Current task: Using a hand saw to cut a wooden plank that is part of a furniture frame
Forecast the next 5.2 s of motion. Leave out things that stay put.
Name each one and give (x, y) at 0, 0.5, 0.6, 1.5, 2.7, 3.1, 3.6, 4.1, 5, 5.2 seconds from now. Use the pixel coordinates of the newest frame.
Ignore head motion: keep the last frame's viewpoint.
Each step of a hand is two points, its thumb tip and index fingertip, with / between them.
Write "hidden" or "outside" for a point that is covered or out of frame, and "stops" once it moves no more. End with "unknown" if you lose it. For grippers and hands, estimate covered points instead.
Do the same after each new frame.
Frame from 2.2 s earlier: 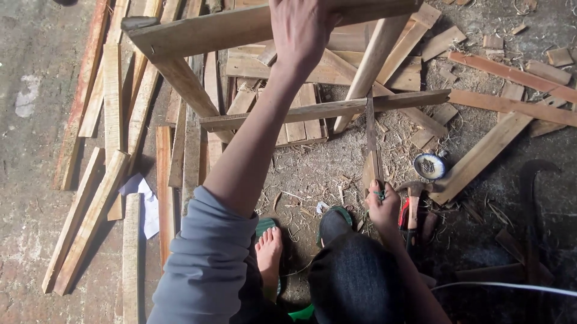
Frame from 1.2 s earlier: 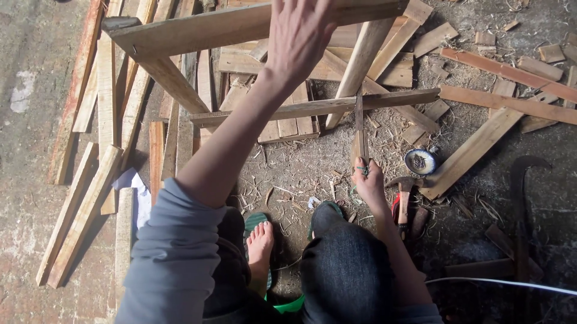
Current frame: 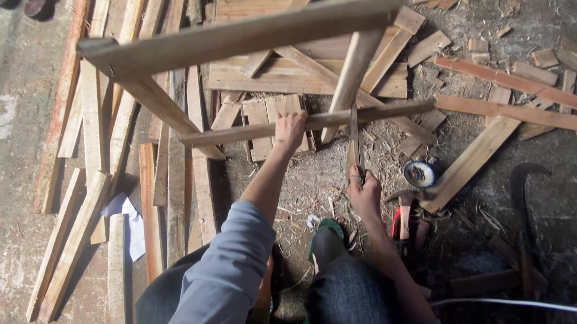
hand saw with wooden handle: (355, 148) (353, 150) (357, 159) (353, 138) (351, 160) (353, 169) (355, 163) (354, 149) (355, 165) (351, 147)
wooden furniture frame: (245, 36) (234, 36) (236, 20) (246, 43) (247, 45) (238, 38) (244, 37) (242, 40) (241, 45) (239, 45)
left hand: (299, 119)/(303, 118) (298, 122)/(302, 115) (299, 122)/(300, 113) (298, 118)/(303, 118) (313, 124)/(305, 121) stops
right hand: (353, 170)/(351, 185) (354, 174)/(351, 186) (353, 194)/(353, 203) (348, 162)/(346, 175) (351, 183)/(346, 193) (352, 199)/(348, 208) (350, 191)/(347, 203) (352, 175)/(348, 185) (355, 190)/(351, 199) (352, 166)/(349, 175)

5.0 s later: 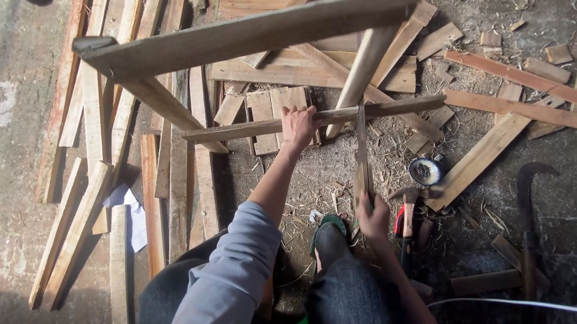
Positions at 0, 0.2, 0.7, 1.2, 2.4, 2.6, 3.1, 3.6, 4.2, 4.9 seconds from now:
hand saw with wooden handle: (363, 164) (360, 144) (363, 137) (361, 156) (364, 140) (364, 154) (356, 146) (362, 136) (362, 143) (364, 167)
right hand: (363, 189)/(358, 198) (360, 164)/(357, 174) (360, 162)/(356, 175) (360, 179)/(356, 190) (360, 169)/(356, 179) (357, 182)/(354, 192) (354, 170)/(352, 180) (359, 159)/(356, 170) (358, 165)/(355, 175) (359, 200)/(357, 207)

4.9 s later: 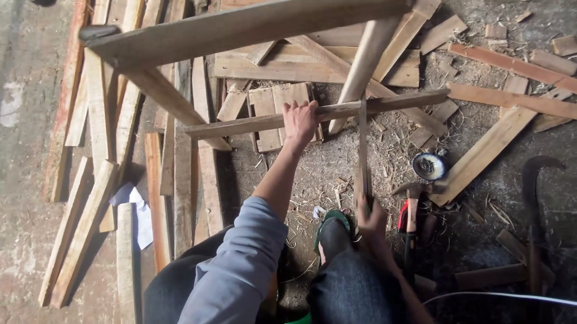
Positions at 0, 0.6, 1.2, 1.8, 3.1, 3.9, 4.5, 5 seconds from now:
hand saw with wooden handle: (363, 167) (359, 170) (362, 179) (359, 187) (379, 186) (373, 191) (392, 183) (382, 189)
wooden furniture frame: (249, 28) (245, 33) (248, 42) (244, 35) (242, 34) (245, 43) (255, 52) (242, 48)
left hand: (321, 119)/(314, 113) (320, 120)/(312, 115) (321, 122)/(314, 115) (321, 120)/(313, 114) (324, 117)/(311, 116) (315, 115)/(314, 111) (330, 119)/(324, 112) (333, 116)/(323, 113)
right hand: (359, 200)/(357, 206) (354, 199)/(356, 211) (362, 201)/(366, 204) (359, 208)/(359, 216) (388, 231)/(383, 239) (377, 229)/(374, 235) (416, 218)/(399, 221) (389, 245)/(385, 235)

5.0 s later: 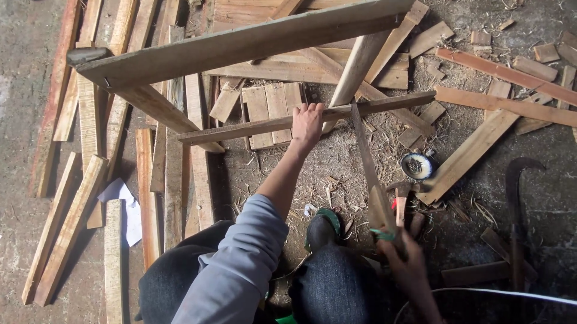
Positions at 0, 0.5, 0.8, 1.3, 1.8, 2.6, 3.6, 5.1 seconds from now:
hand saw with wooden handle: (376, 189) (372, 190) (397, 171) (369, 178) (357, 176) (360, 182) (359, 172) (358, 148)
wooden furniture frame: (241, 44) (250, 51) (255, 56) (251, 55) (237, 37) (244, 37) (247, 42) (248, 45)
right hand: (381, 244)/(377, 234) (377, 247)/(379, 235) (422, 207)/(411, 197) (369, 229)/(374, 213) (351, 209)/(354, 204) (349, 214)/(355, 215) (352, 205)/(356, 205) (347, 173)/(347, 174)

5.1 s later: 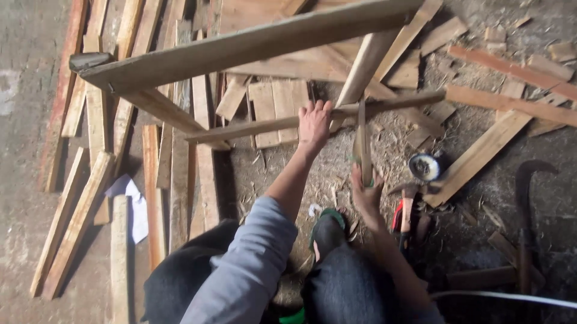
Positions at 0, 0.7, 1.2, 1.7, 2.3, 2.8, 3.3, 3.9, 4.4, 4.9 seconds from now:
hand saw with wooden handle: (362, 146) (363, 161) (359, 154) (357, 149) (355, 157) (360, 144) (362, 150) (360, 148) (356, 163) (359, 174)
wooden furniture frame: (250, 45) (249, 35) (254, 43) (248, 45) (246, 51) (248, 48) (247, 42) (241, 51) (234, 54) (230, 28)
right hand: (351, 172)/(351, 172) (353, 199)/(354, 197) (348, 184)/(353, 184) (351, 172)/(351, 174) (346, 183)/(351, 181) (349, 171)/(350, 171) (352, 181)/(357, 180) (354, 181)/(353, 178) (361, 192)/(356, 195) (360, 231)/(374, 231)

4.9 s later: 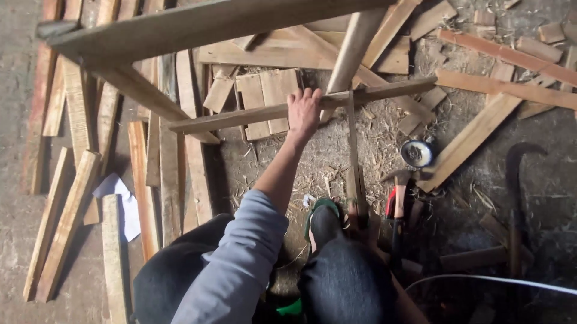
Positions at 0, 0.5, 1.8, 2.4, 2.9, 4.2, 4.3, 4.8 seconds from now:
hand saw with wooden handle: (354, 169) (354, 182) (351, 166) (353, 158) (354, 163) (348, 153) (351, 135) (350, 145)
wooden furniture frame: (221, 20) (222, 28) (221, 39) (232, 39) (244, 56) (215, 26) (222, 23) (224, 19)
left hand: (321, 106)/(317, 104) (320, 114)/(318, 107) (321, 117)/(317, 107) (323, 116)/(318, 108) (323, 118)/(319, 110) (320, 114)/(316, 105) stops
right hand: (356, 226)/(369, 227) (346, 194)/(350, 197) (346, 193)/(350, 186) (346, 183)/(346, 181) (347, 193)/(348, 196) (344, 178)/(345, 186) (342, 161)/(342, 166) (341, 173)/(342, 177)

